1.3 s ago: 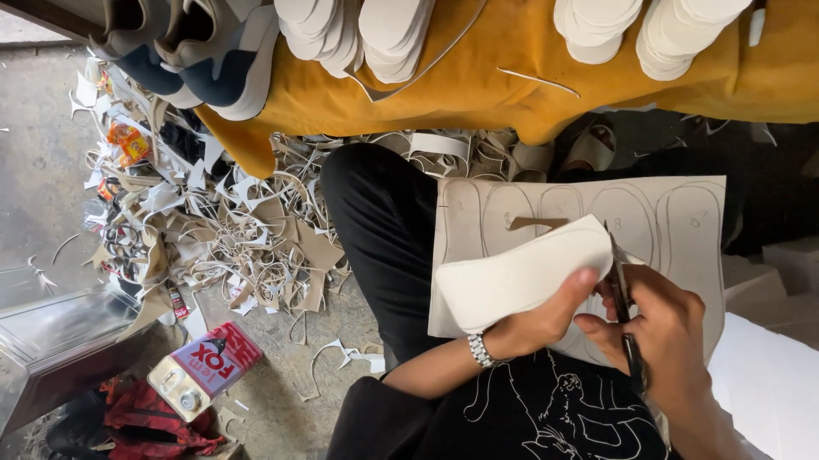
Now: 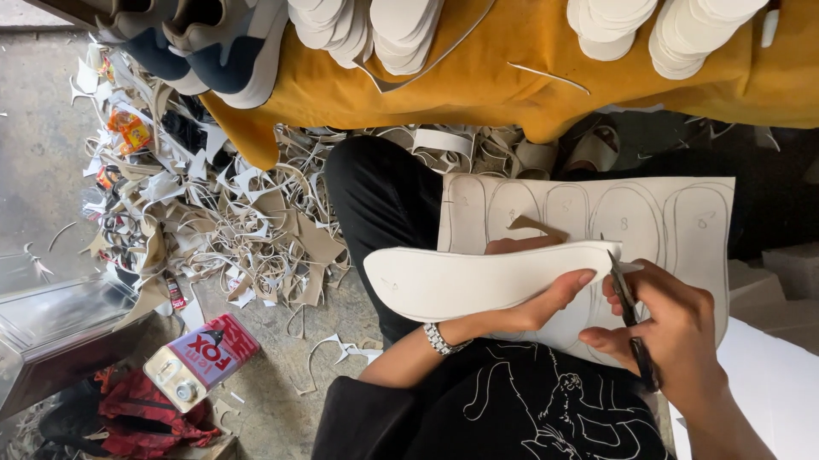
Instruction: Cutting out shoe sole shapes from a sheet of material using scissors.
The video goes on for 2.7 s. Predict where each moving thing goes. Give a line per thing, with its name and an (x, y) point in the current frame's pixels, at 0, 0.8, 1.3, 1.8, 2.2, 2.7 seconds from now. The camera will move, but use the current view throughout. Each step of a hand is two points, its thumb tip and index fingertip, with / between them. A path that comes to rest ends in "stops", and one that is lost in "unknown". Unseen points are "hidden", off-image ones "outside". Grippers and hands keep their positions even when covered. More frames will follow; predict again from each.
white shoe sole cutout: (490, 281) (467, 249) (456, 239) (479, 213) (477, 218) (490, 211)
left hand: (592, 275)/(557, 294) (522, 267)/(563, 288) (503, 276)/(552, 297) (547, 277)/(533, 288) (557, 284)/(537, 285) (555, 279)/(553, 284)
right hand: (582, 335)/(611, 304) (578, 339)/(624, 312) (569, 341)/(631, 320) (563, 330)/(629, 312) stops

